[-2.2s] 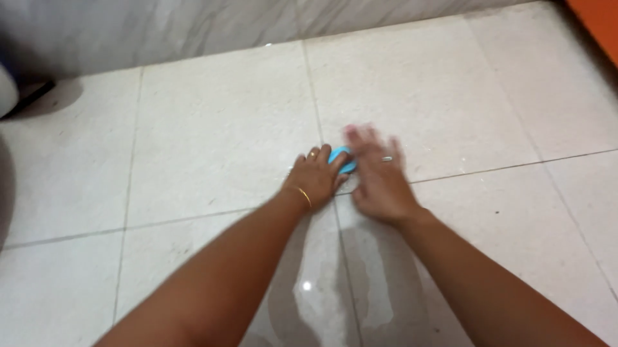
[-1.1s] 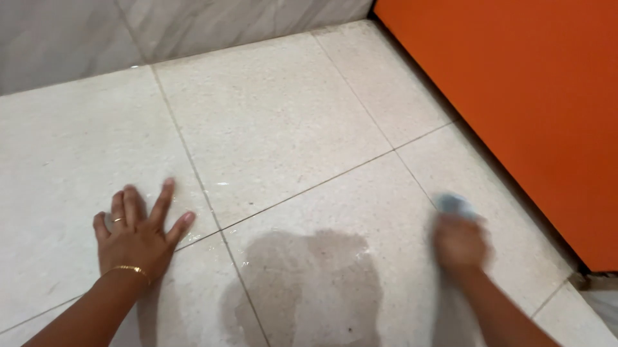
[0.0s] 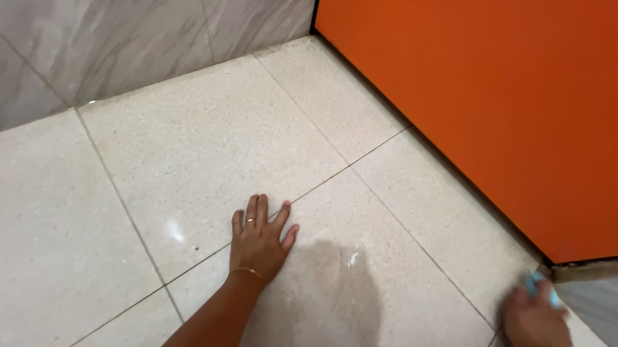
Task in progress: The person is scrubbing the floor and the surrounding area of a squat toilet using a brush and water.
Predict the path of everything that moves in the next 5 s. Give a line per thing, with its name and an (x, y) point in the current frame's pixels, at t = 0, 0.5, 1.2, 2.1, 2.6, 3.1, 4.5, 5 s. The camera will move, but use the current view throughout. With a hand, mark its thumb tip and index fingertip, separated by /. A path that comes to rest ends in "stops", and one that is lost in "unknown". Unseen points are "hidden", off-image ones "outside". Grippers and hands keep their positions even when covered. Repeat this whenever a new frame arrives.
light blue scrub brush: (541, 288) (540, 279) (474, 202) outside outside (494, 248) (363, 86) (298, 75)
left hand: (295, 228)/(286, 204) (294, 225)/(284, 202) (288, 217)/(276, 202) (290, 220)/(274, 202) (293, 218)/(286, 205) (279, 196)/(247, 171) (281, 189)/(250, 165) (256, 187)/(247, 176)
right hand: (523, 286)/(542, 283) (526, 275)/(537, 272) (459, 204)/(461, 195) outside outside (476, 267)/(481, 263) (351, 85)/(357, 87) (292, 91)/(316, 80)

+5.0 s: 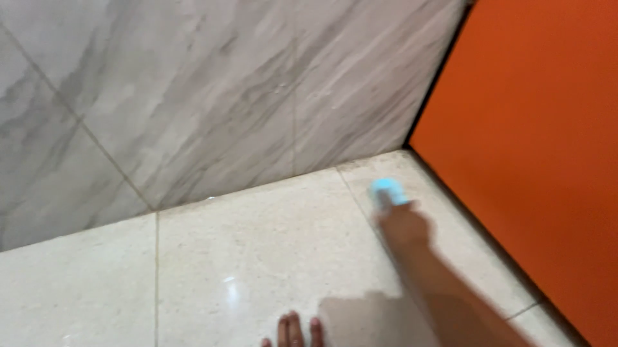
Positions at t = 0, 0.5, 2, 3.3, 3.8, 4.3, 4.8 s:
light blue scrub brush: (389, 195) (329, 192) outside outside outside (419, 341) outside
left hand: (319, 335)/(312, 320) (323, 331)/(314, 319) outside/(188, 340) outside/(248, 342) outside/(262, 333) outside/(253, 329) outside
right hand: (380, 213)/(410, 202) (328, 211)/(337, 210) outside outside outside outside/(409, 334) outside

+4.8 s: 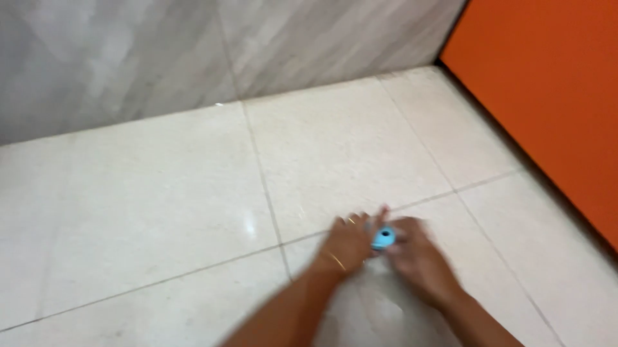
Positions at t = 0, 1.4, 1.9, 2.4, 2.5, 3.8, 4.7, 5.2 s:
light blue scrub brush: (382, 237) (263, 247) (123, 289) outside outside (45, 310) (23, 210) (263, 159)
left hand: (381, 251)/(384, 208) (273, 244)/(262, 251) (135, 300)/(136, 285) outside/(74, 338) outside/(192, 339) (69, 304)/(55, 308) (43, 203)/(27, 213) (264, 172)/(273, 154)
right hand: (387, 251)/(392, 228) (318, 217)/(329, 196) (276, 217)/(295, 190) (251, 228)/(262, 202) (249, 229)/(259, 201) (298, 222)/(300, 198) (337, 219)/(350, 192) (336, 219)/(349, 192)

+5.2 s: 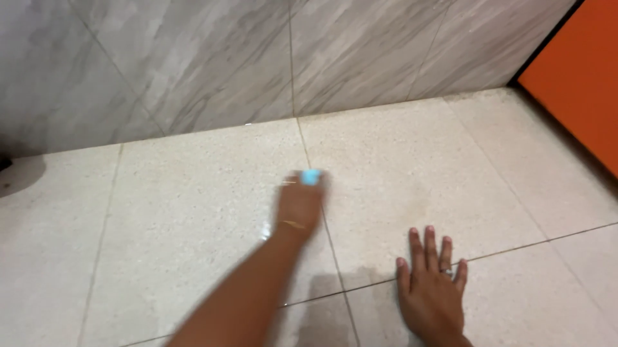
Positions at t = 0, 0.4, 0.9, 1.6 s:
light blue scrub brush: (310, 178) (98, 247) (105, 275) (186, 256)
left hand: (310, 193)/(321, 174) (119, 248)/(101, 234) (133, 282)/(116, 261) (203, 264)/(191, 249)
right hand: (400, 259)/(414, 228) (399, 260)/(412, 229) (400, 258)/(415, 230) (410, 268)/(420, 238)

